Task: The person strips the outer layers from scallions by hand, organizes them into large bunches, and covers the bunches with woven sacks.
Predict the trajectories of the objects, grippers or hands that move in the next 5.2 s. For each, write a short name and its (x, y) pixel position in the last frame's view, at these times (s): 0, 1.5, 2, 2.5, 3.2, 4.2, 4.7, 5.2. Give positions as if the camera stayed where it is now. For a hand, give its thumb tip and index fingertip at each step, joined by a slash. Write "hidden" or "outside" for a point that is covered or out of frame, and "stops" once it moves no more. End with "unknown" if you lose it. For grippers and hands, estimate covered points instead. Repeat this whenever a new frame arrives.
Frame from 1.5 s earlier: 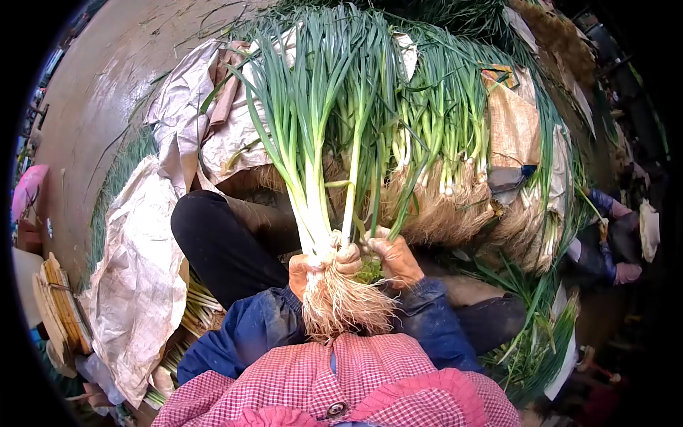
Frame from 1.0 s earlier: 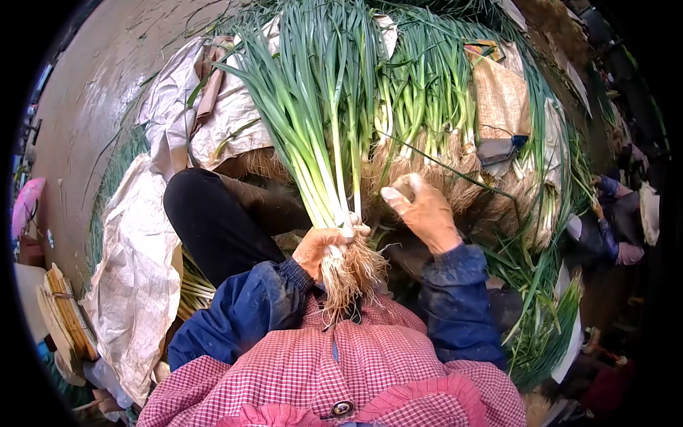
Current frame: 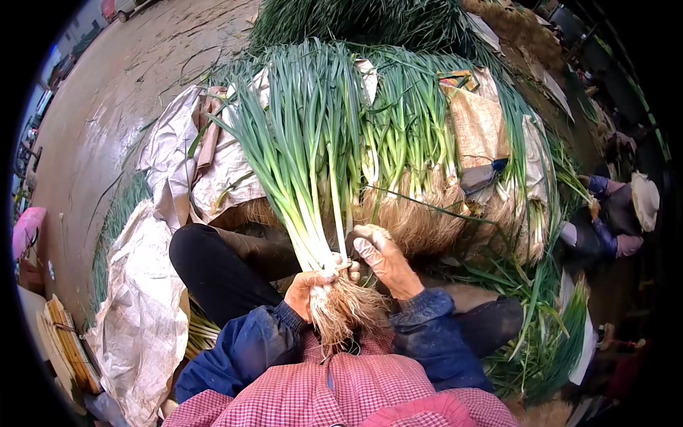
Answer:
bunch of scallions: (312, 194) (281, 190) (288, 198) (285, 199) (276, 200) (288, 211) (275, 210) (255, 183)
thin scallion: hidden (332, 193) (382, 198) (506, 189) hidden hidden hidden hidden
single scallion: hidden hidden hidden hidden hidden (328, 190) (360, 160) hidden
left hand: (322, 282)/(336, 267) (311, 268)/(317, 249) (316, 270)/(329, 248) (310, 275)/(325, 251) (314, 274)/(326, 266) (315, 276)/(331, 266) (303, 275)/(325, 253) (267, 261)/(294, 235)
right hand: (359, 246)/(357, 239) (322, 207)/(320, 208) (371, 211)/(366, 207) (532, 240)/(526, 235) (331, 235)/(338, 225) (333, 240)/(332, 246) (350, 209)/(350, 212) (394, 171)/(406, 169)

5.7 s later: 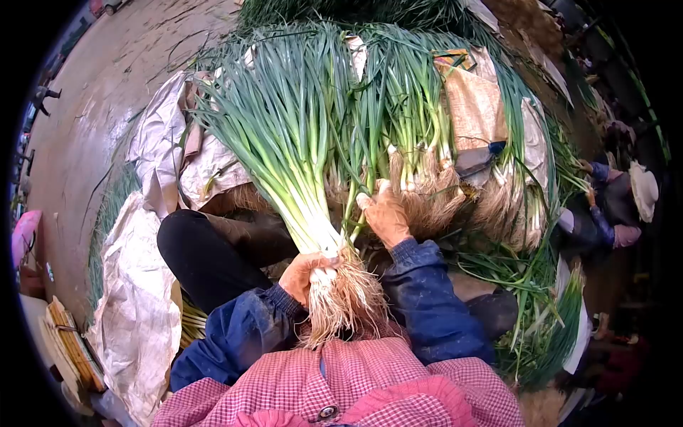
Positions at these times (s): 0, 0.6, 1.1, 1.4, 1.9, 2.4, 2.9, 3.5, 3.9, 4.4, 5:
bunch of scallions: (297, 184) (297, 190) (297, 190) (291, 189) (302, 185) (291, 176) (298, 181) (302, 195) (298, 193) (308, 192) (306, 190)
single scallion: hidden hidden hidden hidden hidden (399, 134) (402, 157) (378, 169) (364, 172) stops
thin scallion: hidden hidden hidden hidden hidden hidden hidden hidden (461, 198) (389, 187) (408, 202)
left hand: (332, 259)/(339, 258) (329, 259)/(342, 251) (320, 258)/(340, 230) (310, 275)/(335, 248) (299, 272)/(336, 254) (301, 267)/(333, 242) (310, 268)/(341, 244) (324, 270)/(345, 254) (313, 266)/(340, 249) (314, 271)/(343, 257) (317, 264)/(346, 248)
right hand: (366, 194)/(372, 188) (451, 243)/(465, 224) (449, 251)/(452, 238) (344, 195)/(347, 190) (406, 223)/(382, 217) (400, 175)/(414, 165) (422, 203)/(409, 201) (370, 216)/(374, 216) (451, 224)/(437, 243) (374, 198)/(367, 195) (397, 214)/(383, 214)

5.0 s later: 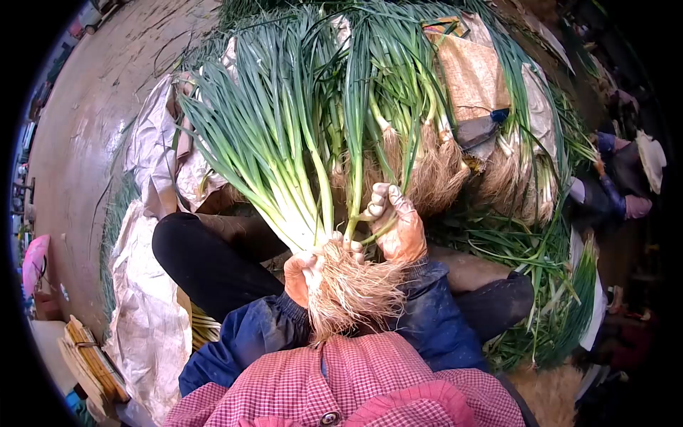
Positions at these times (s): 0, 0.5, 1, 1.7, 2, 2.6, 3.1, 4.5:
bunch of scallions: (290, 179) (294, 189) (294, 189) (296, 188) (286, 192) (263, 190) (254, 178) (256, 197)
single scallion: (356, 155) (356, 164) (357, 171) (351, 165) (335, 166) (317, 162) (289, 164) (283, 181)
thin scallion: (406, 181) (344, 195) (411, 202) (389, 193) (426, 218) (522, 229) hidden hidden
single scallion: hidden hidden hidden hidden hidden hidden (354, 112) (309, 176)
left hand: (309, 258)/(339, 237) (328, 259)/(346, 243) (304, 266)/(341, 233) (296, 262)/(332, 244) (284, 262)/(332, 238) (265, 265)/(309, 230) (278, 263)/(317, 227) (274, 267)/(314, 240)
right hand: (394, 195)/(379, 196) (353, 214)/(372, 209) (397, 216)/(382, 222) (370, 213)/(358, 216) (406, 240)/(387, 239) (541, 251)/(550, 241) (369, 168)/(372, 166) (377, 262)/(371, 229)

